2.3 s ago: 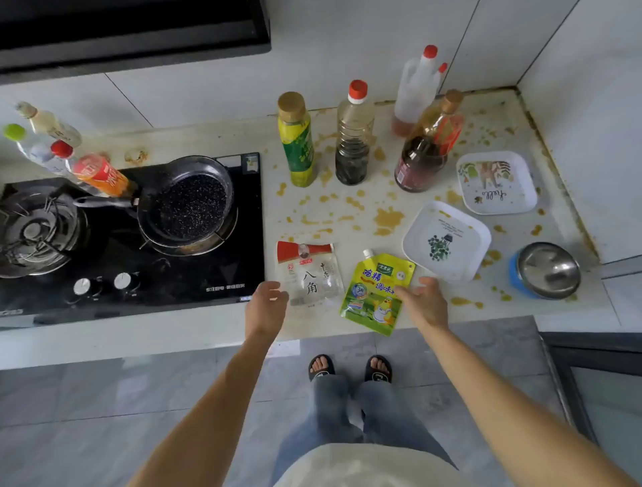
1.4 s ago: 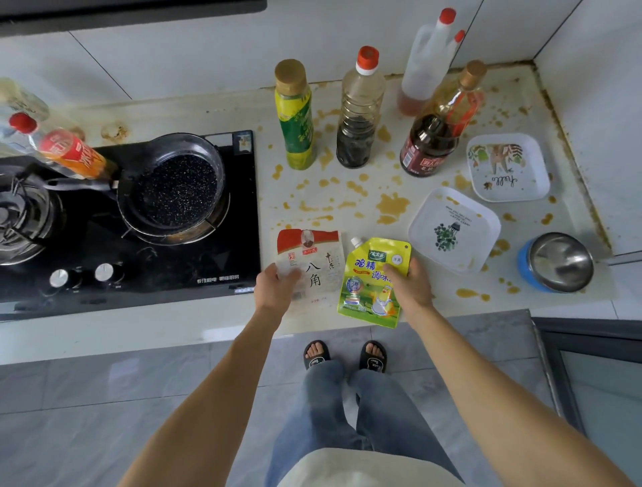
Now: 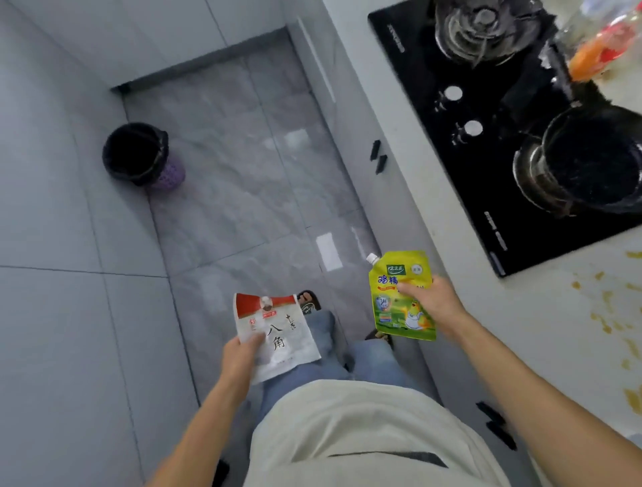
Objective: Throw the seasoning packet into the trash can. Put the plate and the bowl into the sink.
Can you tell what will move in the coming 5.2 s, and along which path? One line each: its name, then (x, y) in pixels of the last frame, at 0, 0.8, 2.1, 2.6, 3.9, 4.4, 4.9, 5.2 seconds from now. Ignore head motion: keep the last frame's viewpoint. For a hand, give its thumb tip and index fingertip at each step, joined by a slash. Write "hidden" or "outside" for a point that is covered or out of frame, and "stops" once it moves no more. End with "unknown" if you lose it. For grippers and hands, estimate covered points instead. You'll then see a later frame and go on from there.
white and red spice packet: (275, 334) (174, 234) (42, 136) (40, 142) (147, 168) stops
yellow-green spouted seasoning pouch: (403, 295) (313, 184) (156, 63) (89, 64) (158, 161) stops
left hand: (263, 336)/(267, 334) (165, 241)/(168, 237) (34, 141)/(35, 139) (32, 146)/(32, 144) (131, 166)/(133, 167) (86, 150)/(87, 144) (31, 132)/(39, 133) (36, 126)/(42, 127)
right hand: (397, 288)/(398, 283) (301, 177)/(305, 177) (139, 58)/(143, 59) (72, 60)/(69, 59) (143, 147)/(145, 149) (127, 95)/(129, 101) (122, 51)/(122, 55) (134, 66)/(136, 70)

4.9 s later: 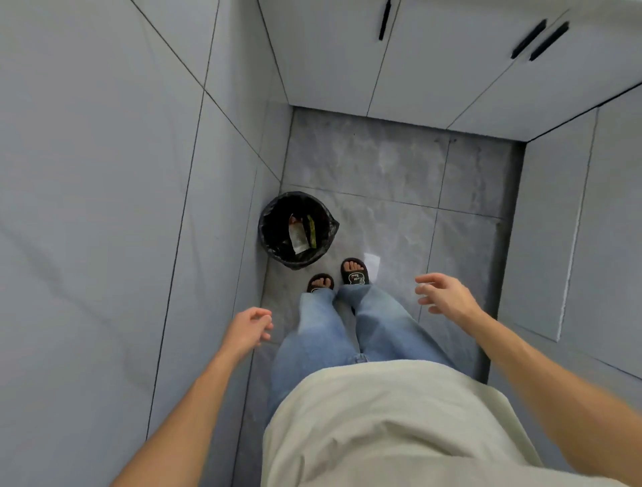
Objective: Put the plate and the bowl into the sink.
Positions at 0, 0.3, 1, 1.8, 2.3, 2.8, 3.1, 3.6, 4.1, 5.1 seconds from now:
left hand: (264, 320)/(270, 319) (273, 317)/(278, 320) (387, 355)/(386, 353) (456, 469)/(448, 480) outside outside outside outside outside outside
right hand: (422, 288)/(415, 284) (435, 341)/(430, 333) outside outside outside outside outside outside outside outside

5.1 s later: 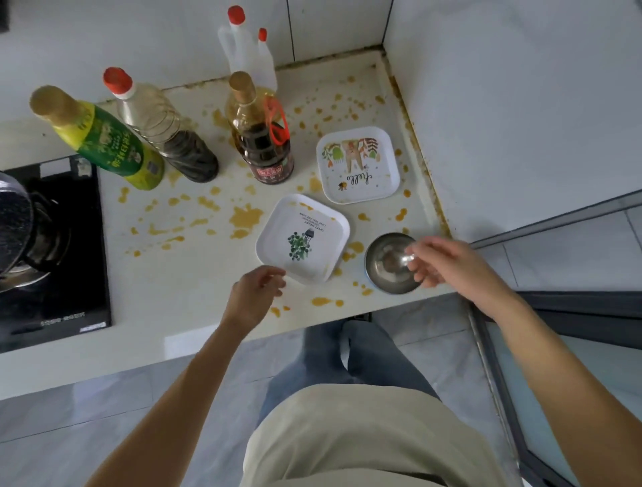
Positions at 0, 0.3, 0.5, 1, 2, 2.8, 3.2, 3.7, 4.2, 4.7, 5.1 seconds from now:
white square plate with plant print: (303, 239) (303, 239) (303, 239) (307, 242) (335, 193) (415, 216) (415, 209) (412, 210) (355, 246) (260, 325) (178, 436)
white square plate with bear print: (357, 165) (357, 165) (357, 165) (353, 165) (392, 190) hidden hidden hidden hidden hidden hidden
steel bowl with blue outside: (393, 263) (393, 263) (393, 263) (393, 263) (393, 263) (393, 263) (399, 276) (332, 285) (260, 342) outside outside
left hand: (275, 281)/(284, 278) (268, 224)/(265, 214) (271, 224)/(262, 214) (265, 228)/(264, 228) (283, 195)/(286, 194) (354, 246)/(351, 247) (371, 265)/(375, 266) (309, 291)/(310, 281) (250, 365)/(249, 359) outside outside
right hand: (414, 247)/(405, 254) (400, 175)/(400, 169) (391, 169)/(398, 164) (392, 154)/(393, 161) (397, 173)/(386, 199) (461, 222)/(453, 210) (459, 219)/(452, 210) (451, 222)/(442, 219) (387, 240)/(380, 242) (280, 304)/(276, 307) (186, 411)/(185, 411)

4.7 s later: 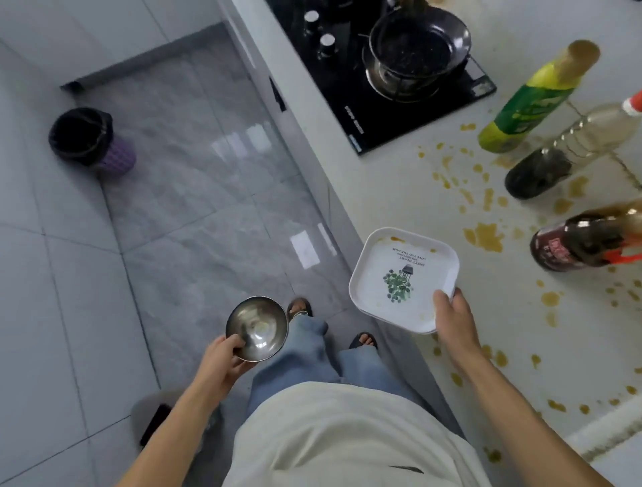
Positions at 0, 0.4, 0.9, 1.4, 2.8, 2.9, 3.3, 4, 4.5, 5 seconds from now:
white square plate with plant print: (404, 279) (299, 237) (276, 186) (192, 90) outside outside outside outside outside outside
steel bowl with blue outside: (257, 328) (187, 329) (149, 221) (107, 189) (43, 29) (39, 25) outside outside outside outside
left hand: (242, 347)/(245, 342) (180, 351)/(183, 345) (143, 241)/(146, 234) (104, 207)/(107, 204) (40, 43)/(39, 39) (37, 39)/(35, 35) outside outside outside outside
right hand: (437, 295)/(429, 291) (327, 238)/(321, 236) (298, 185)/(296, 184) (215, 83)/(209, 86) outside outside outside outside outside outside

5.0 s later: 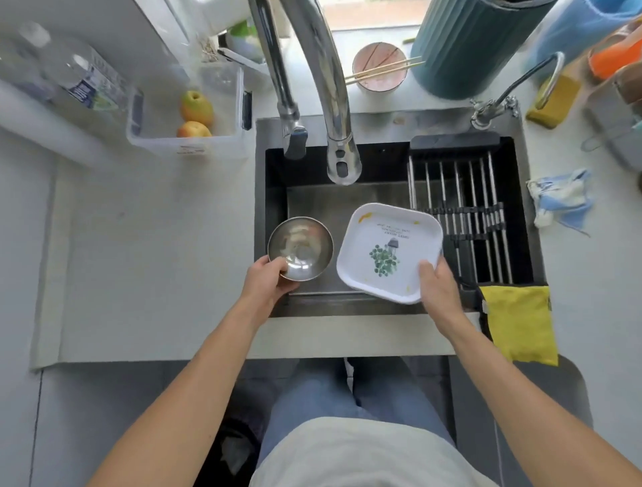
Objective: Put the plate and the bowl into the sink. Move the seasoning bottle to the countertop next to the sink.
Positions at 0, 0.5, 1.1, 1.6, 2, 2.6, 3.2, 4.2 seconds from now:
white square plate with plant print: (389, 252) (363, 242) (369, 245) (368, 245) (368, 245) (368, 245) (368, 245) hidden
steel bowl with blue outside: (300, 248) (312, 241) (315, 246) (314, 246) (314, 246) (314, 246) (314, 246) hidden
left hand: (286, 271)/(290, 265) (304, 259)/(305, 254) (310, 258)/(308, 254) (305, 260)/(302, 256) (317, 303)/(323, 295) (329, 350)/(334, 354) (412, 468)/(406, 473) outside
right hand: (423, 264)/(416, 256) (390, 241)/(386, 241) (395, 248)/(401, 247) (379, 254)/(386, 248) (418, 299)/(406, 291) (455, 412)/(447, 401) outside outside

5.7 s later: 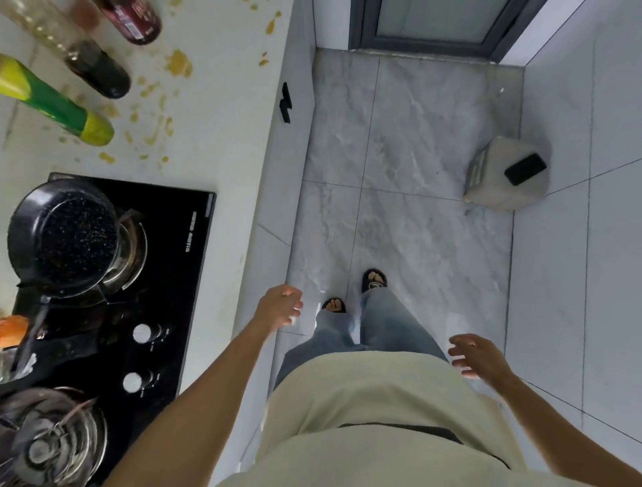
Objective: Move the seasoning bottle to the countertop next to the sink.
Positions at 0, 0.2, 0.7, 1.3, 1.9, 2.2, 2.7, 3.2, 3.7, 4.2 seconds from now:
clear red-capped bottle of dark sauce: (72, 48) (72, 48) (72, 48) (72, 48) (72, 48) (72, 48) (72, 48) (51, 40) (85, 31) (200, 74)
large gold-capped sauce bottle with red handle: (128, 16) (128, 16) (128, 16) (128, 16) (128, 16) (128, 16) (128, 16) outside outside outside
left hand: (300, 294)/(300, 297) (314, 241)/(314, 246) (311, 232)/(313, 236) (281, 123)/(288, 121) (285, 128)/(290, 119) (230, 94)/(226, 89) (90, 26)/(68, 64) (78, 17)/(51, 47) (111, 3)/(79, 33) (220, 38)/(197, 71)
right hand: (458, 347)/(452, 349) (469, 308)/(464, 312) (439, 133)/(435, 141) (410, 74)/(409, 80) outside outside outside outside outside outside

